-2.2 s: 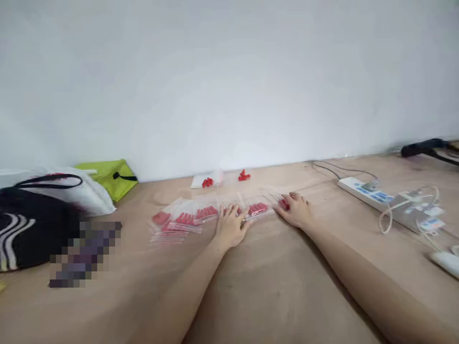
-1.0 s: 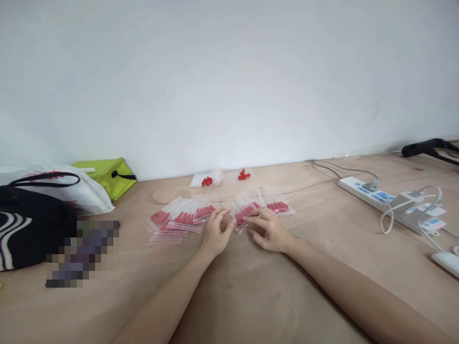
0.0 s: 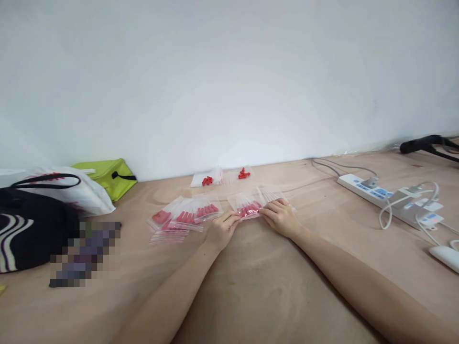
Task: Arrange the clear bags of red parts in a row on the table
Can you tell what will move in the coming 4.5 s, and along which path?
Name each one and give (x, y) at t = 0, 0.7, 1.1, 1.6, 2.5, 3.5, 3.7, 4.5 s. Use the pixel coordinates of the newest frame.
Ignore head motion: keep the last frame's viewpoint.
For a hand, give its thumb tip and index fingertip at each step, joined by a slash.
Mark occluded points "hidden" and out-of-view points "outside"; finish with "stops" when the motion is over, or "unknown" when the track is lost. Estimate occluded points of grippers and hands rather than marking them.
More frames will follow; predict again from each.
clear bag of red parts: (278, 200) (278, 200) (278, 200) (278, 200) (278, 200) (288, 197) (300, 198) (299, 198)
clear bag of red parts: (247, 207) (247, 205) (247, 205) (246, 205) (251, 203) (257, 204) (269, 204) (267, 200)
clear bag of red parts: (206, 207) (206, 207) (206, 207) (206, 207) (206, 207) (226, 209) (230, 210) (237, 210)
left hand: (239, 220)/(242, 221) (231, 215)/(238, 215) (245, 219)/(250, 217) (246, 221)/(251, 221) (236, 213)/(234, 215) (236, 224)/(233, 211) (236, 225)/(234, 212) (236, 218)/(239, 216)
right hand: (263, 212)/(259, 214) (266, 212)/(259, 216) (262, 214)/(258, 217) (256, 218)/(251, 219) (270, 208)/(266, 213) (256, 222)/(251, 207) (267, 221)/(262, 207) (254, 219)/(251, 218)

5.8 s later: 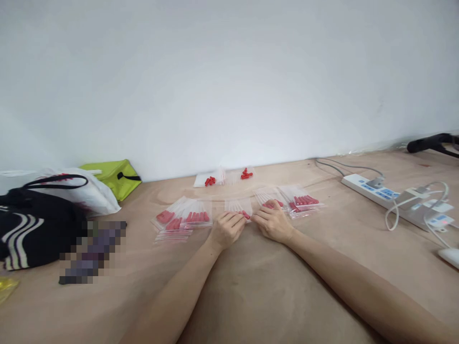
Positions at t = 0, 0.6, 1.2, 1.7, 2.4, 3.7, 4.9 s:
clear bag of red parts: (239, 210) (244, 209) (245, 209) (245, 209) (244, 209) (262, 198) (269, 202)
clear bag of red parts: (198, 214) (198, 214) (198, 214) (198, 214) (198, 214) (199, 210) (238, 212)
left hand: (245, 222)/(248, 222) (235, 223)/(241, 221) (236, 222)/(240, 220) (234, 220)/(237, 221) (236, 221)/(241, 221) (220, 216)/(211, 206) (230, 228)/(239, 221)
right hand: (257, 219)/(252, 221) (263, 211)/(262, 213) (263, 211)/(262, 214) (264, 212)/(261, 215) (243, 220)/(241, 220) (274, 193)/(277, 200) (252, 223)/(251, 224)

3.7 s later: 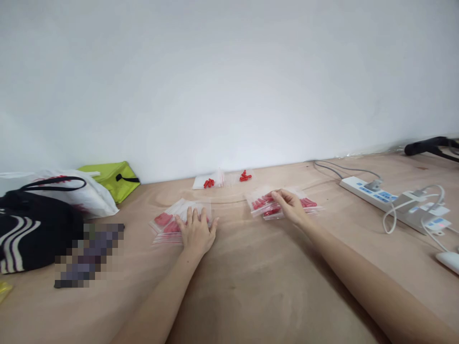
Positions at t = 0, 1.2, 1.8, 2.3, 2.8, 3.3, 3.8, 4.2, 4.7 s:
clear bag of red parts: (198, 213) (237, 215) (240, 217) (240, 218) (240, 216) (238, 217) (236, 217) (255, 204) (267, 204)
left hand: (219, 219)/(210, 208) (229, 231)/(237, 223) (229, 231)/(233, 230) (229, 231)/(232, 232) (233, 232)/(238, 231) (231, 232)/(236, 232) (226, 231)/(229, 233) (215, 220)/(214, 210) (178, 217)/(173, 215)
right hand: (273, 196)/(276, 203) (251, 226)/(250, 227) (257, 224)/(256, 228) (259, 223)/(258, 228) (239, 229)/(239, 232) (244, 225)/(244, 228) (251, 225)/(254, 218) (263, 208)/(260, 209) (298, 216)/(295, 212)

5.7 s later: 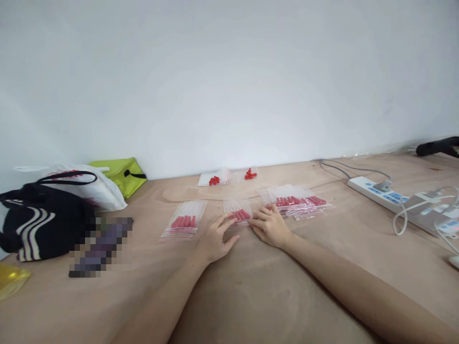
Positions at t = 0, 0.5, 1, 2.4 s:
left hand: (237, 234)/(240, 220) (237, 232)/(242, 227) (233, 229)/(237, 231) (232, 228)/(233, 235)
right hand: (252, 224)/(249, 224) (259, 217)/(259, 221) (261, 219)/(261, 224) (258, 219)/(258, 222)

